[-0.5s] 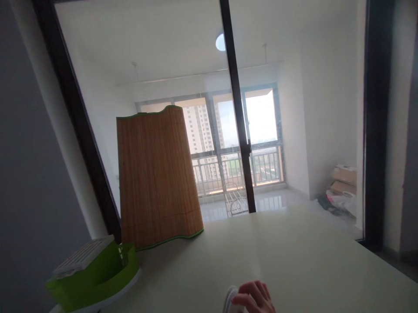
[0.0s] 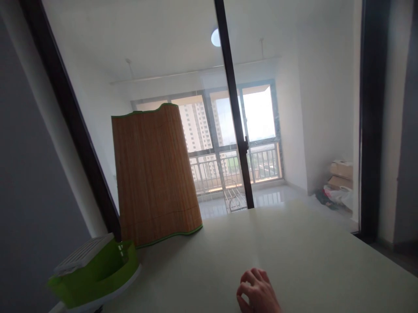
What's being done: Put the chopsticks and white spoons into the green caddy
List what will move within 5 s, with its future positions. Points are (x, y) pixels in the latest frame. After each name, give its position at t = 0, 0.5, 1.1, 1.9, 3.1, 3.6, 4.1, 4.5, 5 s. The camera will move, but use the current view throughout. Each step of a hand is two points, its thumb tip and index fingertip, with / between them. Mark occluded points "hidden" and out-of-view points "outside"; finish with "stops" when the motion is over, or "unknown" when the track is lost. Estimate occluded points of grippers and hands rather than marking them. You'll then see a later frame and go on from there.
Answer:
green plastic caddy: (96, 274) (96, 274) (96, 274) (96, 274) (108, 267) (193, 244) (237, 245) stops
right hand: (240, 297)/(238, 296) (250, 304)/(248, 306) outside outside outside outside outside outside outside

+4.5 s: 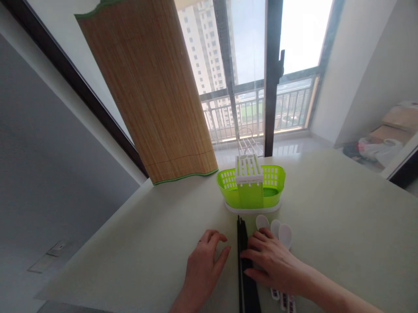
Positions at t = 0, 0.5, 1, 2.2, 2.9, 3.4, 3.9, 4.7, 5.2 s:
pair of black chopsticks: (240, 261) (234, 266) (202, 242) (227, 228) (230, 168) (235, 168) stops
pair of black chopsticks: (246, 263) (246, 263) (246, 263) (246, 263) (246, 263) (246, 263) (246, 263) (178, 257) (187, 266)
left hand: (226, 246)/(227, 241) (233, 277)/(230, 268) (190, 256)/(195, 257) (229, 237)/(235, 233) (235, 163)/(236, 162) (235, 167)/(234, 168) (234, 222)/(235, 224) (197, 244)/(204, 237) (205, 241)/(207, 242)
right hand: (246, 274)/(241, 261) (247, 268)/(245, 266) (249, 261)/(251, 264) (231, 250)/(225, 250) (256, 220)/(252, 225) (257, 221)/(254, 227) (256, 220)/(255, 224) (246, 241)/(247, 247) (244, 246)/(244, 251)

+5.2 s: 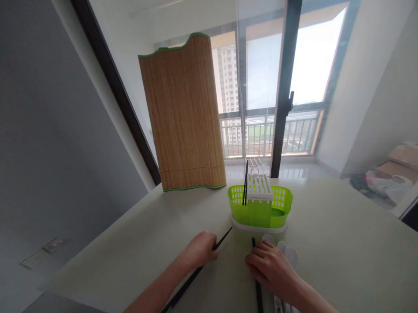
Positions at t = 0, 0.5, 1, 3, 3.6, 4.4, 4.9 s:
pair of black chopsticks: (198, 270) (244, 244) (213, 195) (243, 183) stops
pair of black chopsticks: (257, 278) (257, 278) (257, 278) (222, 253) (242, 242) (227, 168) (240, 182)
left hand: (210, 253)/(213, 255) (242, 247)/(246, 245) (219, 197)/(220, 194) (220, 249)/(225, 255) (243, 241)/(244, 240) (230, 169)/(230, 167) (243, 179)/(240, 181)
right hand: (250, 263)/(249, 269) (244, 266)/(248, 272) (251, 257)/(244, 246) (250, 264)/(245, 267) (244, 264)/(247, 271) (250, 264)/(242, 261) (251, 264)/(245, 263)

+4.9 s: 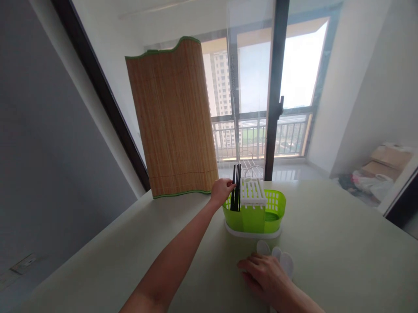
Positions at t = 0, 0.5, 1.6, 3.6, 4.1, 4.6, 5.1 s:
white spoon: (264, 250) (264, 250) (250, 256) (227, 182) (229, 187) (228, 193) (229, 194)
white spoon: (276, 256) (276, 256) (276, 256) (276, 256) (276, 256) (276, 256) (272, 264)
left hand: (237, 183)/(234, 185) (246, 229)/(247, 228) (245, 245)/(244, 249) (222, 173)/(220, 176) (226, 179)/(224, 182) (227, 185)/(225, 184) (268, 254)/(267, 251)
right hand: (246, 274)/(240, 273) (239, 297)/(245, 304) (234, 302)/(244, 301) unknown

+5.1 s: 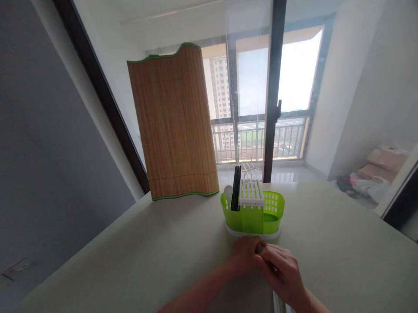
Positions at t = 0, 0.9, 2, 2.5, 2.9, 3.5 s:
white spoon: (271, 265) (225, 182) (229, 194) stops
white spoon: (288, 300) (288, 300) (288, 300) (246, 275) (185, 233) (194, 202)
left hand: (267, 256)/(266, 253) (220, 175)/(218, 175) (220, 234)/(222, 229) (223, 243)/(227, 235) (225, 245)/(230, 236) (225, 248)/(232, 238)
right hand: (260, 257)/(267, 275) (257, 255)/(267, 270) (284, 246)/(281, 242) (277, 256)/(280, 264) (255, 195)/(259, 203) (234, 188)/(239, 191)

